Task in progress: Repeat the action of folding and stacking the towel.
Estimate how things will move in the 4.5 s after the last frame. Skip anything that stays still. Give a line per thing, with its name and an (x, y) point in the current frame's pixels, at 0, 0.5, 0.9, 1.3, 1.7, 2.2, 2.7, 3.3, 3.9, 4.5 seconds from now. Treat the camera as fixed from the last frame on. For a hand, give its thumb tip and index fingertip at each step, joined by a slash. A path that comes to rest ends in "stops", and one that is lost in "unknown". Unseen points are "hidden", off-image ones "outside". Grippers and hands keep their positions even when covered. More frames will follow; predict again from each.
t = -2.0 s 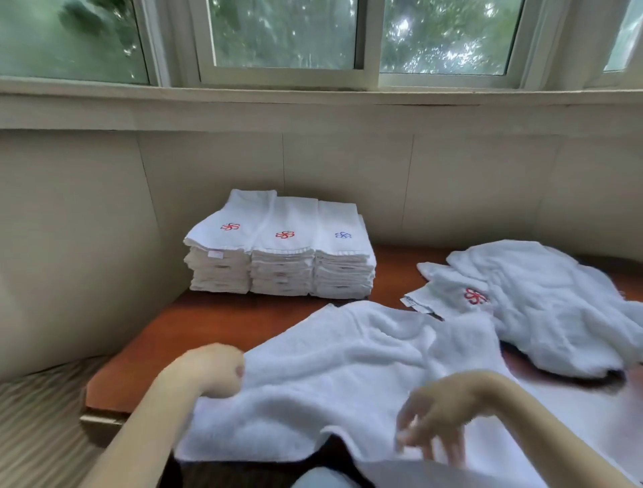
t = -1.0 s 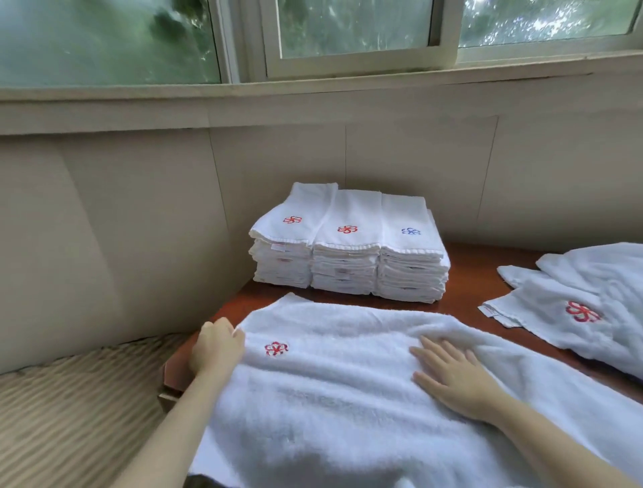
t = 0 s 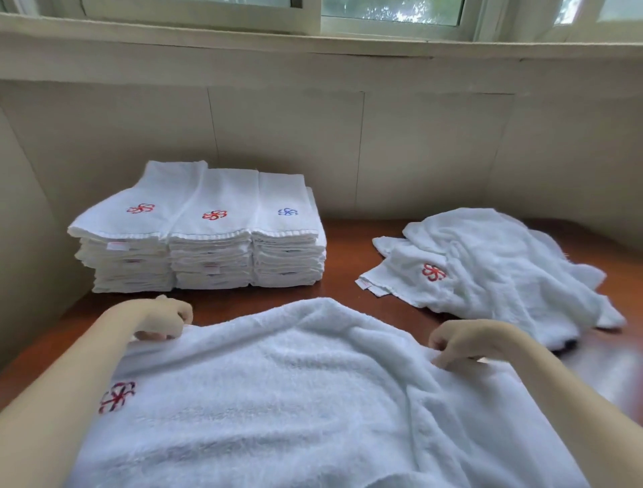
white towel with red flower emblem: (327, 408) (311, 347) (308, 371) (291, 403) (283, 380) (279, 367) (280, 370) (288, 382) (290, 374) (307, 371)
left hand: (158, 328)/(180, 333) (136, 275)/(132, 255) (251, 350)/(236, 327) (171, 335)/(166, 344) (145, 308)/(163, 291) (142, 295)/(135, 298) (83, 357)/(81, 352) (119, 369)/(128, 347) (407, 347)/(405, 335) (415, 375)/(457, 380)
right hand: (437, 367)/(443, 360) (459, 277)/(446, 270) (400, 334)/(401, 338) (417, 369)/(442, 407) (384, 314)/(367, 295) (391, 268)/(386, 264) (395, 331)/(399, 327) (408, 353)/(414, 316) (476, 362)/(467, 365) (480, 330)/(467, 322)

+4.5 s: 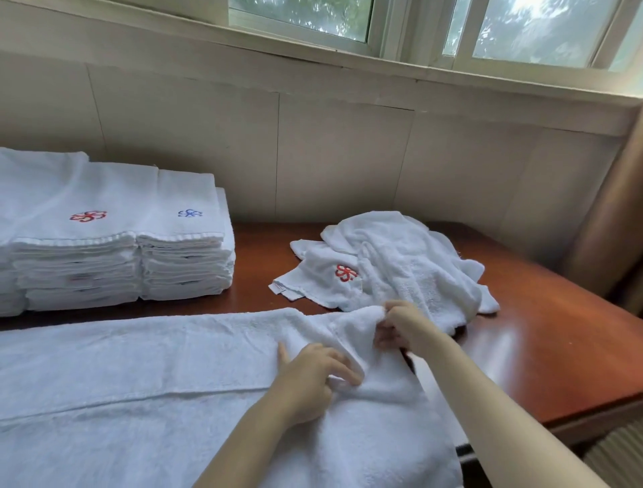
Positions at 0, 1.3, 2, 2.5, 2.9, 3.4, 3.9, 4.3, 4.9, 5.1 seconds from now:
white towel with red flower emblem: (206, 392) (241, 386) (221, 400) (205, 379) (189, 351) (193, 343) (219, 342) (220, 397) (230, 393) (222, 393)
left hand: (323, 379)/(363, 378) (213, 333)/(198, 316) outside/(166, 426) outside outside outside (180, 325)/(174, 305) (153, 357)/(175, 334) (179, 352)/(181, 330) (169, 337)/(182, 335)
right hand: (386, 325)/(374, 319) (402, 274)/(407, 270) outside/(224, 440) (305, 391)/(294, 402) (289, 300)/(297, 307) (298, 295)/(298, 301) (308, 303)/(325, 303) (422, 383)/(410, 393) (355, 385)/(348, 353) (261, 377)/(267, 361)

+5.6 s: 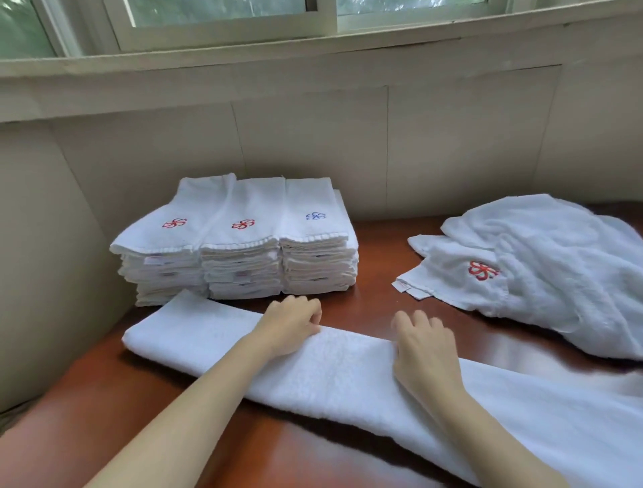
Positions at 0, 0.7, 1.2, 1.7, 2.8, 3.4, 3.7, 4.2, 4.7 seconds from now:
white towel with red flower emblem: (357, 380) (384, 363) (394, 353) (422, 351) (447, 362) (381, 376) (366, 375) (347, 373) (333, 412)
left hand: (319, 320)/(314, 318) (151, 331)/(133, 342) (356, 361)/(359, 331) (350, 300)/(353, 287) (367, 339)/(328, 317) (396, 309)/(355, 264) unknown
right hand: (410, 345)/(396, 331) (286, 360)/(300, 319) (414, 287)/(362, 302) (543, 326)/(540, 309) (606, 375)/(583, 367) (343, 219)/(320, 233) (385, 339)/(380, 335) (387, 363)/(398, 359) (397, 451)/(394, 421)

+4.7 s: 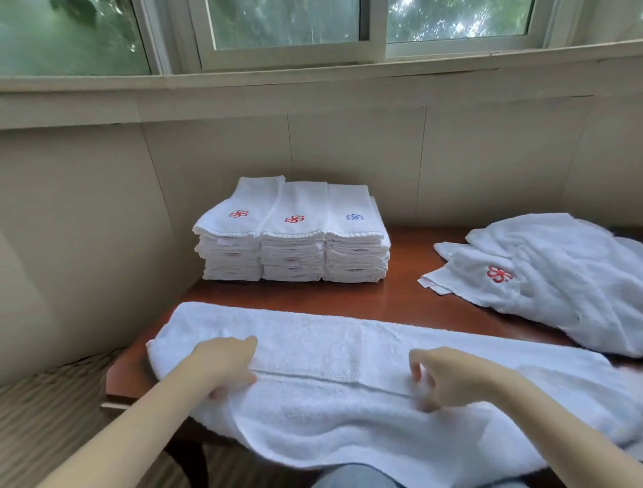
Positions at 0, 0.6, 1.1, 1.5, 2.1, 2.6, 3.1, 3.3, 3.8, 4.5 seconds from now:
white towel with red flower emblem: (357, 387) (371, 378) (358, 195) (363, 377) (367, 371) (365, 334) (363, 359) (363, 360) (347, 368) (376, 365)
left hand: (257, 370)/(248, 356) (231, 305)/(236, 300) (212, 76)/(208, 66) unknown
right hand: (417, 398)/(415, 378) (472, 353)/(458, 352) (612, 96)/(590, 88) unknown

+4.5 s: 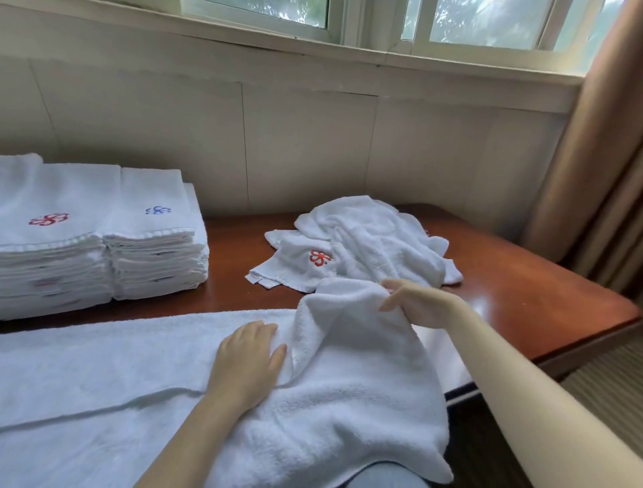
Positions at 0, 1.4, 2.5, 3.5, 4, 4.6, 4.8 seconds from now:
white towel with red flower emblem: (196, 392) (230, 386) (220, 401) (202, 386) (204, 340) stops
left hand: (284, 337)/(277, 314) (359, 390)/(371, 363) (202, 360)/(199, 330) outside outside outside outside
right hand: (377, 308)/(373, 299) (432, 307)/(433, 303) (351, 321)/(354, 302) (288, 421)/(254, 412) (308, 289)/(313, 294) (316, 288)/(310, 288) (309, 292)/(310, 287)

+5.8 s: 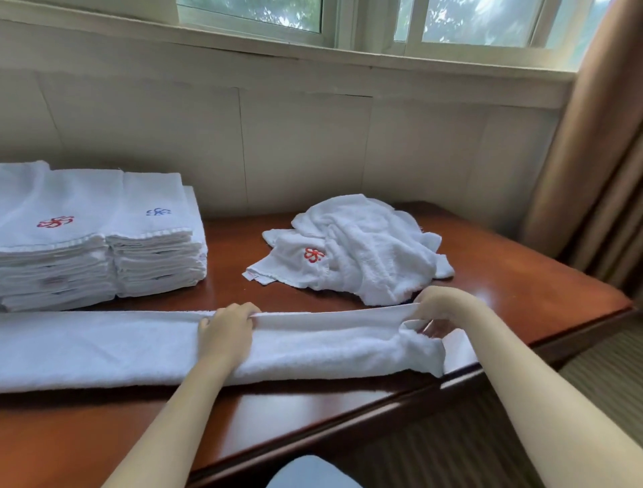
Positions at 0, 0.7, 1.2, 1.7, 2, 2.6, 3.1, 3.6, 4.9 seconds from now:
white towel with red flower emblem: (191, 349) (221, 348) (229, 349) (225, 347) (202, 348) (197, 367) (206, 360) (219, 354) (216, 351)
left hand: (243, 314)/(258, 308) (304, 324)/(303, 309) (305, 325)/(304, 303) (306, 326)/(301, 306) (292, 335)/(279, 306) (284, 364)/(293, 332) (291, 362)/(302, 333) (33, 366)/(31, 355) outside
right hand: (410, 326)/(410, 325) (447, 387)/(444, 359) (444, 339)/(426, 362) (437, 334)/(442, 343) (449, 343)/(449, 330) (377, 333)/(379, 335) (341, 339)/(354, 319) (312, 320)/(307, 302) (86, 376)/(119, 331)

